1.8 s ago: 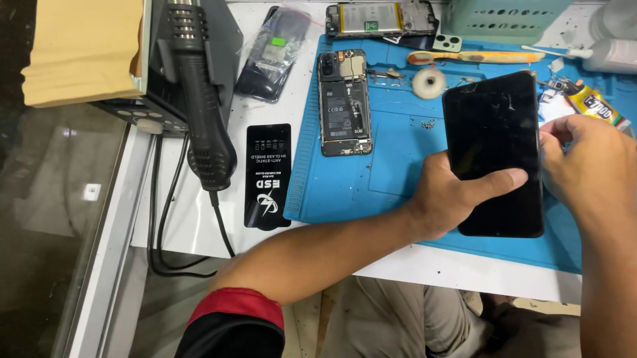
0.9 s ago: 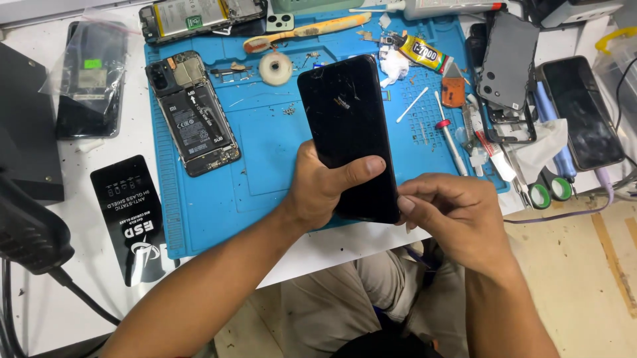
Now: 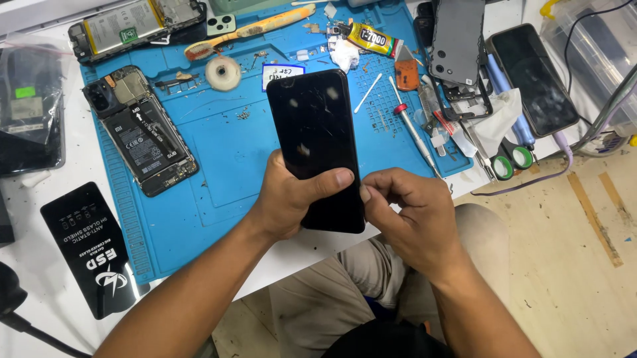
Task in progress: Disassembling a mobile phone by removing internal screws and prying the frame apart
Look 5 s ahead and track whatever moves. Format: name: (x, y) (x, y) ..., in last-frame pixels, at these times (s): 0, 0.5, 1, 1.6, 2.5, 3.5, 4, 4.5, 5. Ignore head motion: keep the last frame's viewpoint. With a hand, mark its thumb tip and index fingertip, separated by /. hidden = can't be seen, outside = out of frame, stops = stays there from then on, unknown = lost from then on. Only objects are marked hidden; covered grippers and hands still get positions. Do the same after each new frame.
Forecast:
black smartphone with white battery: (317, 151) (346, 180) (352, 192) (357, 208) (352, 251) (350, 268) (347, 295) (347, 319) (350, 323)
left hand: (348, 172)/(328, 170) (364, 209)/(360, 187) (367, 227)/(364, 203) (363, 247)/(353, 224) (337, 292)/(332, 267) (333, 306)/(334, 281) (325, 319)/(331, 289) (323, 338)/(327, 303) (325, 343)/(329, 313)
right hand: (366, 190)/(364, 198) (388, 162)/(398, 106) (403, 149)/(398, 115) (430, 163)/(427, 149) (431, 249)/(412, 201) (420, 229)/(404, 218) (421, 260)/(401, 249) (439, 297)/(383, 281) (439, 299)/(382, 289)

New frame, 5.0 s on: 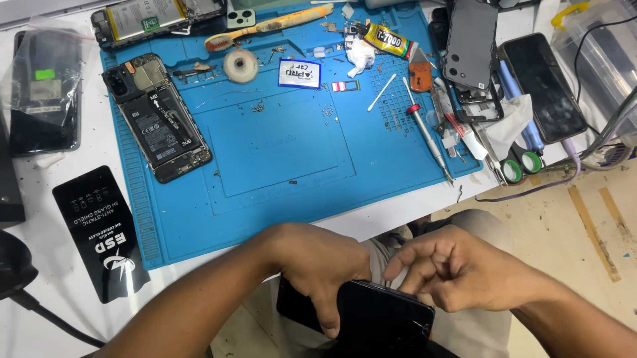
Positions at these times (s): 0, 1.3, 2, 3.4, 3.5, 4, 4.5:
black smartphone with white battery: (355, 316) (317, 137) (320, 141) (363, 184) (365, 186) (357, 190) (347, 189)
left hand: (330, 334)/(334, 306) (319, 115)/(314, 111) (334, 124)/(326, 118) (376, 190)/(373, 152) (378, 194)/(374, 154) (378, 204)/(375, 150) (368, 225)/(350, 166)
right hand: (444, 296)/(388, 285) (365, 207)/(353, 162) (366, 213)/(352, 176) (403, 171)/(416, 119) (406, 164)/(421, 121) (428, 145)/(419, 129) (417, 169)/(404, 138)

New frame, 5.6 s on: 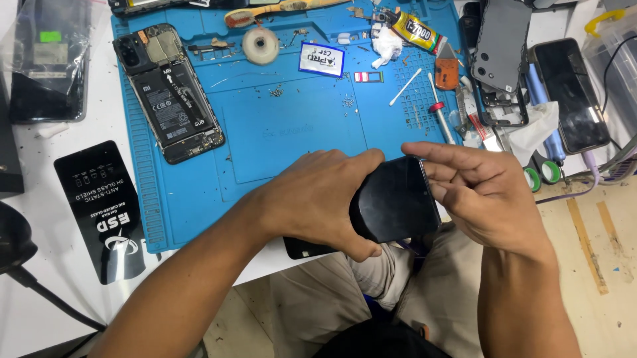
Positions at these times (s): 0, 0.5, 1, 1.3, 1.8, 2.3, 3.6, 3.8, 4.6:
black smartphone with white battery: (362, 207) (361, 219) (365, 242) (349, 176) (327, 136) (328, 137) (335, 157) (336, 157) (329, 152)
black plastic phone frame: hidden hidden hidden (370, 163) (333, 135) (339, 132) (335, 150) (336, 152) (330, 149)
small black motherboard cover: hidden hidden hidden hidden (323, 76) (317, 81) (295, 157) (292, 159) (287, 158)
left hand: (375, 253)/(370, 188) (371, 270)/(369, 204) (373, 290)/(376, 221) (368, 164)/(388, 111) (294, 113)/(344, 90) (274, 86)/(353, 96) (297, 202)/(301, 108) (299, 200)/(299, 113) (309, 208)/(294, 126)
right hand: (428, 187)/(412, 149) (428, 171)/(413, 167) (432, 201)/(414, 190) (421, 207)/(410, 148) (330, 222)/(341, 169) (326, 218)/(346, 173) (387, 196)/(354, 117) (385, 190)/(348, 116) (381, 190)/(353, 117)

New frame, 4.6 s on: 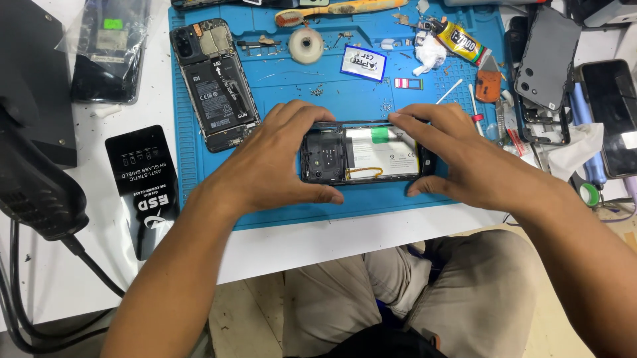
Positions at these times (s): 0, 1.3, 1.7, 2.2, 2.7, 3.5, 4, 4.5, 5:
black plastic phone frame: (366, 151) (368, 220) stops
small black motherboard cover: (324, 156) (326, 158) (331, 162) (328, 167) (321, 160) (267, 152) (267, 167) (246, 172) (245, 174)
left hand: (344, 206)/(335, 125) (340, 185)/(339, 131) (334, 157)/(343, 141) (323, 154)/(336, 146) (327, 193)/(325, 136) (271, 184)/(272, 132) (272, 207)/(264, 152) (256, 213)/(236, 147) (251, 216)/(234, 150)
right hand: (413, 196)/(394, 121) (395, 259)/(392, 230) (408, 221)/(402, 201) (340, 160)/(359, 172) (345, 147)/(359, 160) (368, 150)/(365, 148) (351, 175)/(355, 171) stops

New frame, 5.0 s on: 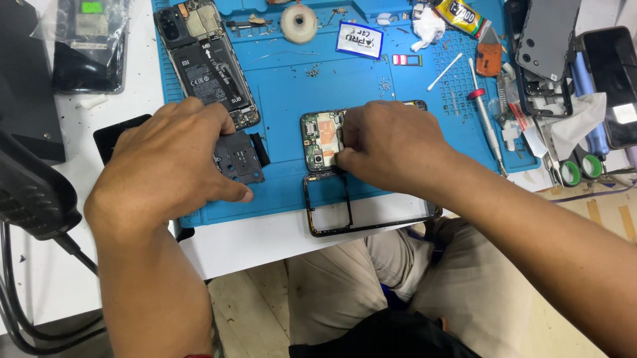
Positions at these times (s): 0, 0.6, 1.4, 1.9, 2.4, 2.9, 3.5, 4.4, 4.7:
black smartphone with white battery: (364, 136) (364, 136) (364, 136) (364, 136) (364, 136) (367, 137) (376, 95) (359, 134) (359, 137)
black plastic phone frame: (372, 199) (373, 195) (376, 204) (333, 216) (192, 164) (185, 152) stops
left hand: (249, 202)/(227, 134) (249, 202)/(224, 132) (265, 189)/(231, 161) (99, 5)/(91, 64) (173, 35)/(152, 83) (318, 136)/(302, 95) (324, 111)/(299, 56) (356, 139)/(392, 126) (356, 143)/(387, 137)
right hand: (351, 152)/(355, 155) (413, 185)/(420, 153) (426, 180)/(440, 169) (401, 195)/(403, 206) (248, 172)/(245, 154) (377, 171)/(363, 103) (367, 145)/(395, 72) (428, 101)/(437, 69) (430, 106)/(427, 77)

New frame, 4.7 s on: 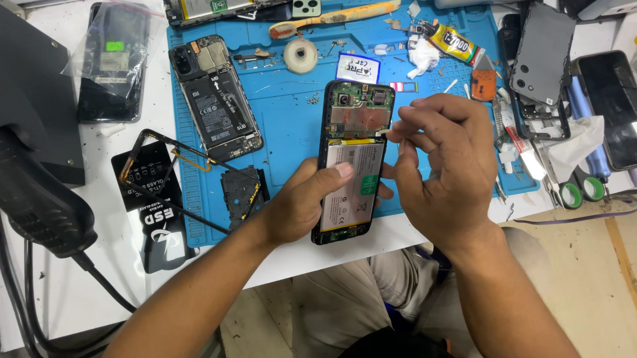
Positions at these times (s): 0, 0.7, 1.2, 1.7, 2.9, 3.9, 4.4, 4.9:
black smartphone with white battery: (353, 162) (362, 173) (364, 178) (349, 157) (340, 152) (343, 155) (348, 157) (354, 158)
left hand: (348, 169)/(380, 162) (356, 181)/(392, 173) (354, 184)/(396, 181) (341, 161)/(382, 158) (330, 147)/(372, 144) (337, 151)/(377, 157) (342, 155)/(382, 168) (342, 174)/(382, 164)
right hand: (416, 136)/(410, 111) (428, 144)/(432, 109) (433, 158)/(442, 120) (391, 167)/(416, 134) (380, 189)/(386, 172) (362, 223)/(362, 213) (362, 224)/(365, 220) (373, 191)/(382, 181)

